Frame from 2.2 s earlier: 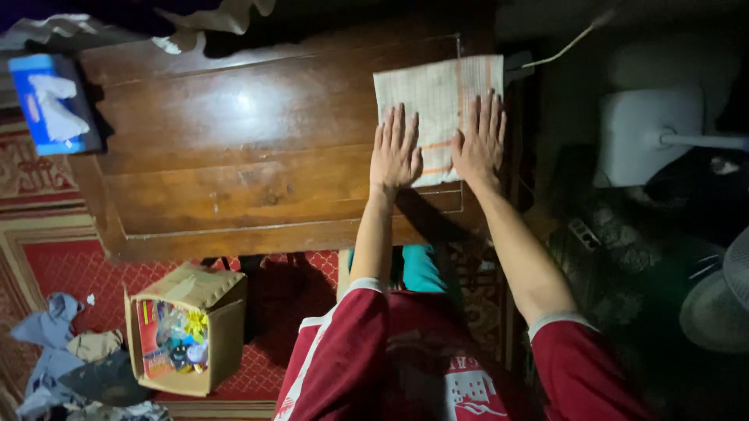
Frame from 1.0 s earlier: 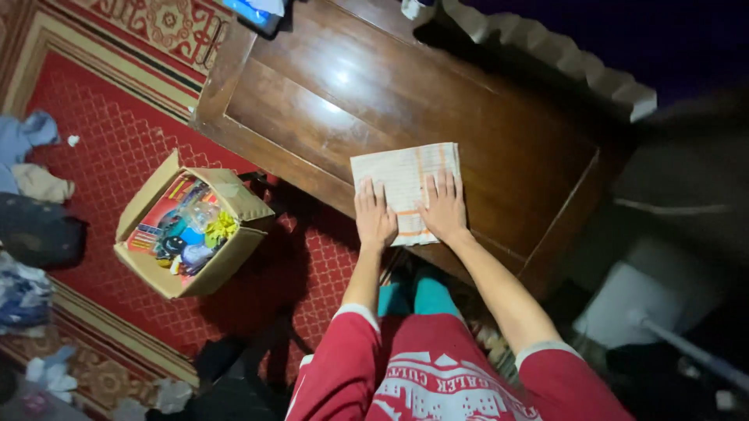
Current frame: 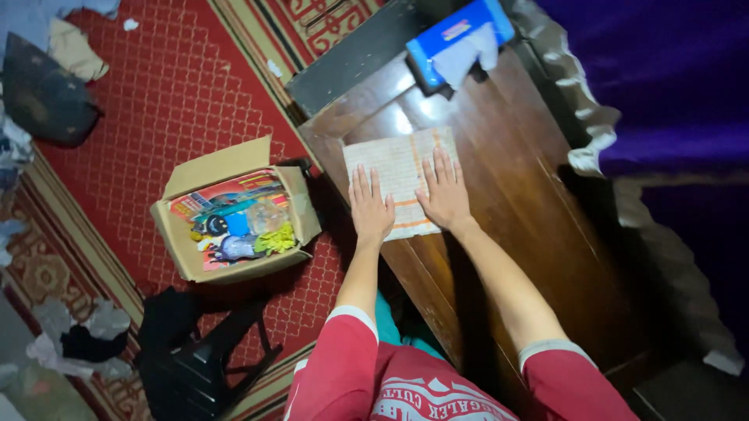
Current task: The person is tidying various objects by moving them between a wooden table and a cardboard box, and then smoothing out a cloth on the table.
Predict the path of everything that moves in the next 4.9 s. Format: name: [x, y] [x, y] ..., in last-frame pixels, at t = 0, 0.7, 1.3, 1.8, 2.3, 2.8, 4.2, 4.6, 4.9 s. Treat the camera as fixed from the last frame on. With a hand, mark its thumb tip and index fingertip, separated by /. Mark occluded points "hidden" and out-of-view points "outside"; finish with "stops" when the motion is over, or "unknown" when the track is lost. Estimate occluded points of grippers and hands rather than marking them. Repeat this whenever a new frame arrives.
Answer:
folded white cloth with orange stripes: [404, 184] [365, 127] [423, 230] [463, 288] [486, 242] [530, 160] [480, 283] [506, 249] [535, 209]
left hand: [390, 195]/[370, 168] [353, 146]/[329, 118] [408, 241]/[392, 213] [445, 294]/[444, 266] [466, 247]/[472, 217] [503, 160]/[515, 124] [463, 288]/[467, 259] [487, 252]/[497, 221] [514, 211]/[528, 178]
right hand: [416, 191]/[427, 158] [378, 137]/[387, 101] [434, 243]/[450, 211] [471, 298]/[493, 272] [491, 256]/[518, 230] [528, 171]/[562, 144] [486, 296]/[513, 273] [507, 261]/[540, 239] [535, 222]/[571, 200]

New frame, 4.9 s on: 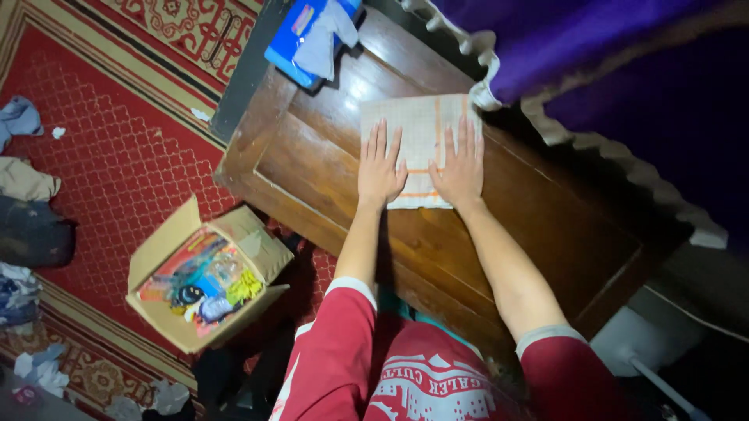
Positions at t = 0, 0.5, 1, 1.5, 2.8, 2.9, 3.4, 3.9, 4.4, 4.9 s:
folded white cloth with orange stripes: [421, 151] [425, 131] [418, 196] [454, 273] [382, 92] [383, 87] [384, 152] [391, 225] [353, 210] [262, 130]
left hand: [403, 162]/[397, 126] [408, 146]/[399, 108] [403, 208]/[395, 178] [439, 275]/[437, 249] [366, 107]/[352, 71] [367, 102]/[352, 66] [373, 169]/[356, 135] [381, 237]/[366, 209] [345, 225]/[324, 198] [258, 149]/[225, 120]
right hand: [430, 163]/[451, 127] [433, 143]/[455, 104] [427, 207]/[448, 173] [460, 285]/[484, 258] [390, 107]/[407, 65] [389, 98]/[406, 56] [394, 160]/[407, 122] [402, 234]/[412, 201] [365, 217]/[366, 187] [274, 135]/[268, 100]

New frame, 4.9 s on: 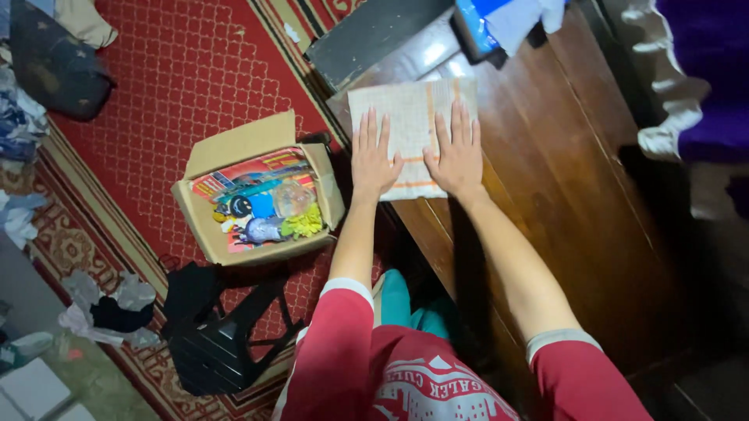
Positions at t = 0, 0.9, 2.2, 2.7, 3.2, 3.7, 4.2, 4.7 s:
folded white cloth with orange stripes: [415, 139] [415, 156] [584, 155] [600, 141] [551, 238] [526, 336] [594, 350] [670, 341]
left hand: [399, 155]/[385, 113] [401, 171]/[386, 135] [562, 161]/[582, 123] [575, 151]/[598, 110] [532, 244]/[551, 213] [512, 338]/[532, 317] [580, 353]/[612, 338] [656, 339]/[698, 329]
right hand: [425, 151]/[440, 113] [428, 169]/[444, 129] [587, 167]/[632, 142] [605, 154]/[652, 132] [553, 251]/[593, 235] [523, 348]/[559, 344] [579, 352]/[622, 359] [652, 347]/[701, 357]

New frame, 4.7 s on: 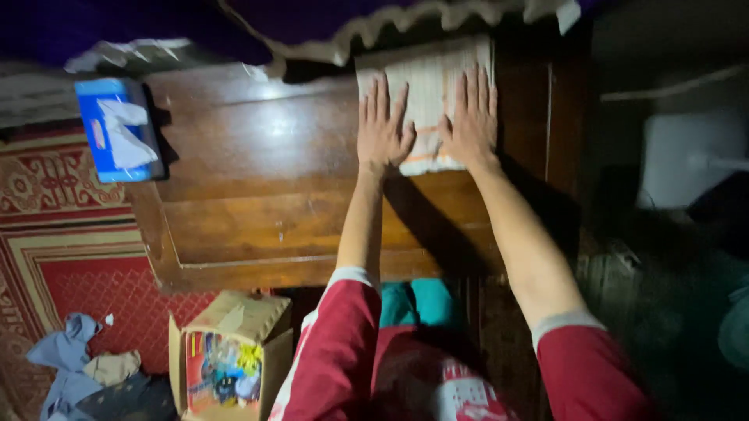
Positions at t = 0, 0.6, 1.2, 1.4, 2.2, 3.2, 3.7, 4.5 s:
folded white cloth with orange stripes: [426, 106] [434, 191] [472, 195] [486, 161] [507, 120] [435, 234] [339, 249] [247, 239]
left hand: [409, 123]/[403, 82] [423, 210]/[415, 178] [461, 210]/[457, 177] [475, 181]/[472, 146] [498, 138]/[492, 103] [432, 253]/[411, 233] [337, 266]/[310, 254] [246, 253]/[216, 249]
right hand: [443, 119]/[467, 75] [449, 201]/[471, 165] [484, 206]/[511, 171] [495, 172]/[522, 136] [514, 134]/[543, 94] [447, 235]/[452, 200] [354, 249]/[345, 215] [261, 233]/[245, 205]

